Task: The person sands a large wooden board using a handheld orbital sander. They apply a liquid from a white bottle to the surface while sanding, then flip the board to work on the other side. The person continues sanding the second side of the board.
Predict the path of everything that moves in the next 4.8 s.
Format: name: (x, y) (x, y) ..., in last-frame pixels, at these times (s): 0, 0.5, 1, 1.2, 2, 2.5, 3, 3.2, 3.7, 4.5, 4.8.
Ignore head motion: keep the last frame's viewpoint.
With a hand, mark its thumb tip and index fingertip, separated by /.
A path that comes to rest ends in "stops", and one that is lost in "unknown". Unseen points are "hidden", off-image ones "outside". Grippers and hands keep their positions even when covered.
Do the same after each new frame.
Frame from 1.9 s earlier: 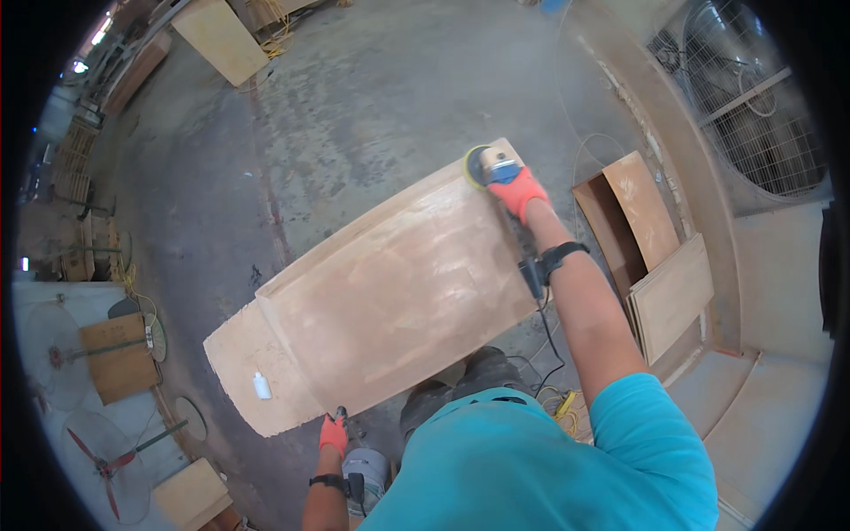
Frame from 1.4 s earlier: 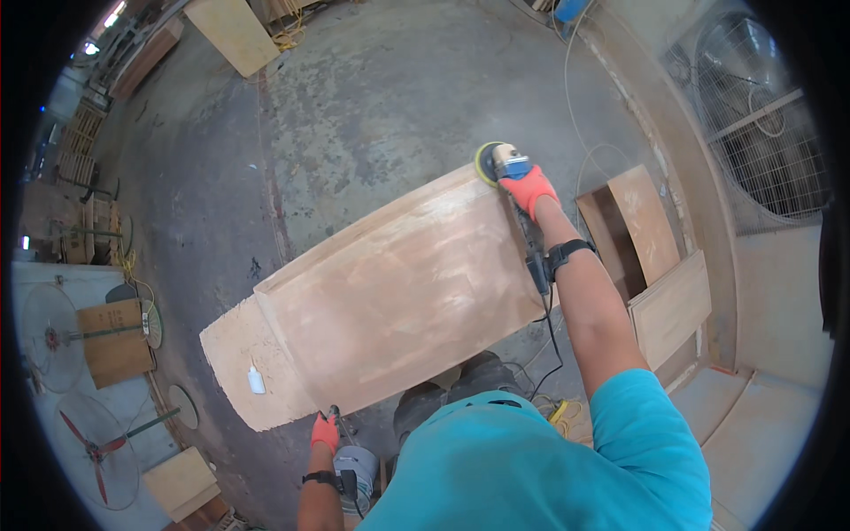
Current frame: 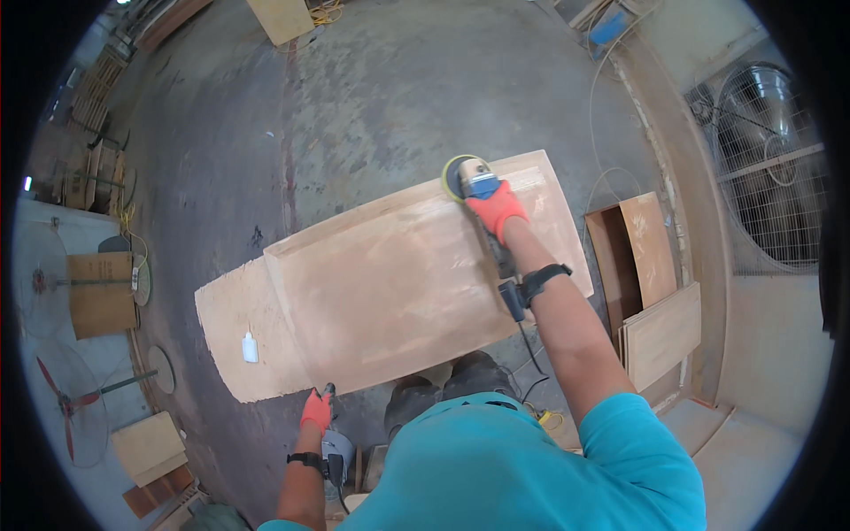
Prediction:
blue orbital sander with yellow-rimmed disc: (477, 181) (476, 178) (352, 221) (325, 238) (406, 198) (293, 238) (314, 329) (332, 361) (334, 370) (316, 325) (295, 255)
left hand: (329, 393)/(317, 386) (338, 389)/(326, 384) (342, 388)/(332, 381) (341, 388)/(332, 381) (342, 389)/(331, 381) (349, 385)/(340, 378) (346, 386)/(350, 376) (333, 396)/(342, 385) (331, 408)/(341, 397) (326, 401)/(336, 387) (328, 398)/(336, 383)
right hand: (470, 202)/(501, 188) (465, 196)/(498, 186) (347, 247)/(378, 222) (325, 262)/(354, 236) (399, 221)/(432, 200) (297, 263)/(316, 230) (329, 348)/(325, 309) (351, 378)/(341, 340) (352, 382)/(337, 343) (331, 343)/(321, 304) (306, 277)/(311, 237)

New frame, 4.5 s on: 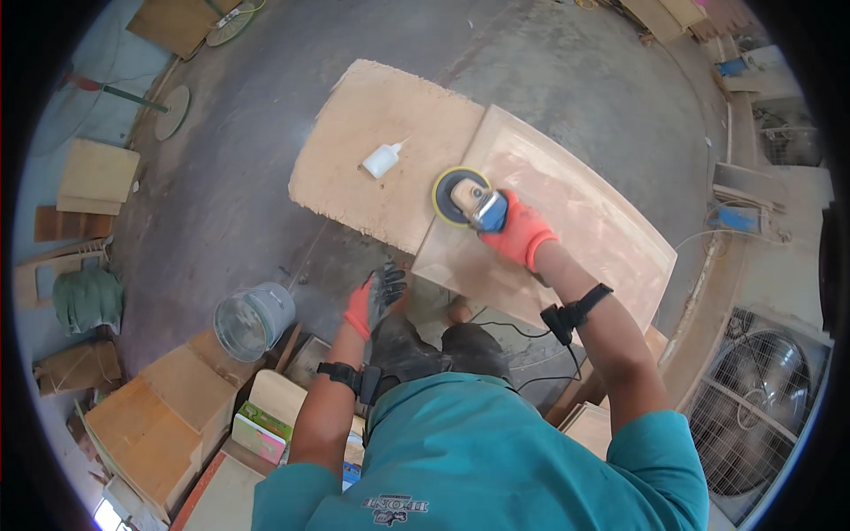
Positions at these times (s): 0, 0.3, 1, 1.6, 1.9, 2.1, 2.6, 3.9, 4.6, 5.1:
blue orbital sander with yellow-rimmed disc: (479, 206) (513, 138) (469, 244) (517, 155) (595, 203) (633, 242) (666, 276) (599, 342) (623, 354) (634, 343)
left hand: (374, 273)/(391, 267) (382, 272)/(398, 264) (368, 267)/(384, 264) (390, 259)/(388, 257) (399, 259)/(390, 254) (389, 255)/(386, 251) (354, 244)/(355, 244) (387, 229)/(375, 234) (378, 225)/(366, 232) (363, 216)/(351, 228)
right hand: (484, 234)/(499, 195) (510, 164)/(534, 141) (481, 276)/(493, 230) (516, 181)/(542, 175) (583, 219)/(602, 220) (621, 254)/(635, 259) (657, 281)/(665, 287) (587, 357)/(604, 353) (615, 363)/(625, 368) (625, 357)/(635, 352)

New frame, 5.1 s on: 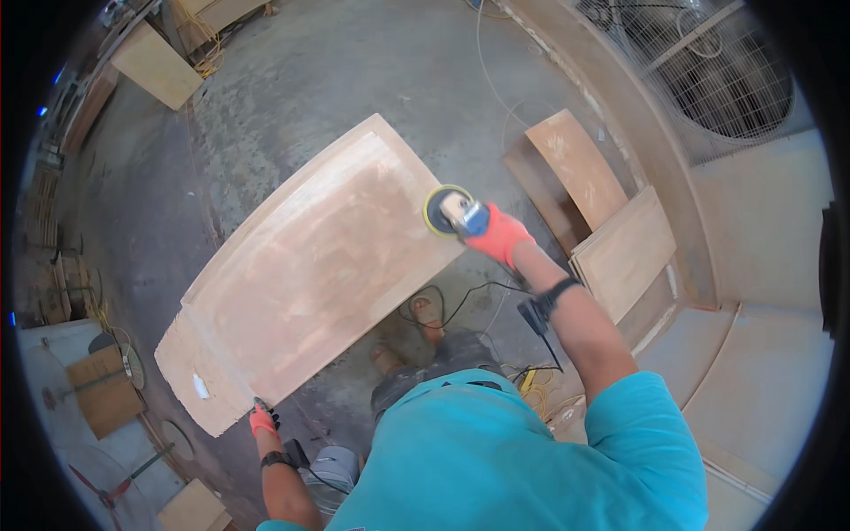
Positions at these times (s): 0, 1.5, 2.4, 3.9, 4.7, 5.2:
blue orbital sander with yellow-rimmed disc: (462, 215) (407, 145) (363, 323) (378, 301) (399, 308) (299, 383)
left hand: (253, 395)/(264, 403) (266, 409)/(267, 409) (270, 391)/(273, 389) (255, 389)/(263, 394) (257, 383)/(266, 394) (258, 379)/(273, 383)
right hand: (467, 241)/(484, 212) (417, 165)/(430, 136) (371, 351)/(387, 309) (385, 329)/(406, 288) (396, 335)/(425, 302) (309, 406)/(318, 370)

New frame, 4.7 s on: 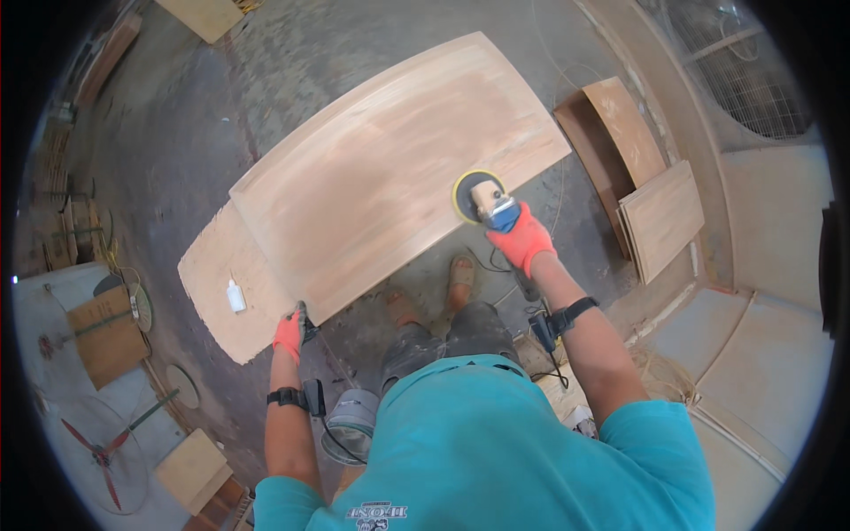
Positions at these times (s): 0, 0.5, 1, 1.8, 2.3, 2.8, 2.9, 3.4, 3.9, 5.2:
blue orbital sander with yellow-rimmed disc: (493, 206) (367, 286) (357, 283) (509, 176) (510, 158) (342, 256) (319, 273) (404, 203) (518, 131) (340, 220)
left hand: (298, 300)/(306, 315) (302, 294)/(317, 301) (300, 293)/(317, 302) (287, 299)/(305, 303) (285, 303)/(300, 314) (300, 300)/(314, 305) (304, 298)/(316, 301) (317, 306)/(312, 308) (311, 321)/(304, 320) (330, 310)/(319, 311)
right hand: (490, 233)/(516, 205) (377, 314)/(393, 270) (371, 311)/(384, 263) (512, 201)/(534, 174) (509, 181)/(534, 162) (350, 283)/(363, 242) (335, 293)/(345, 254) (411, 230)/(433, 197) (521, 152)/(544, 135) (353, 245)/(367, 209)

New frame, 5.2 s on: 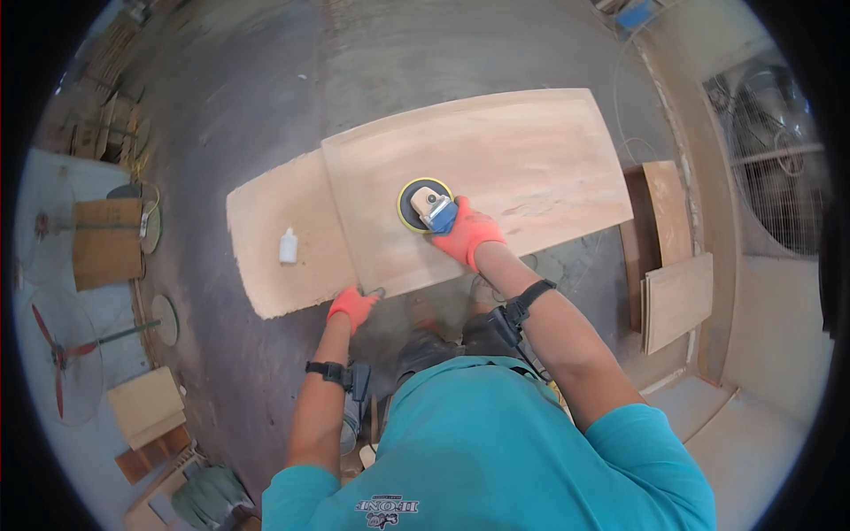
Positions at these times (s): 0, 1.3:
blue orbital sander with yellow-rimmed disc: (433, 210) (506, 174)
right hand: (439, 237)/(460, 210) (506, 198)/(531, 182)

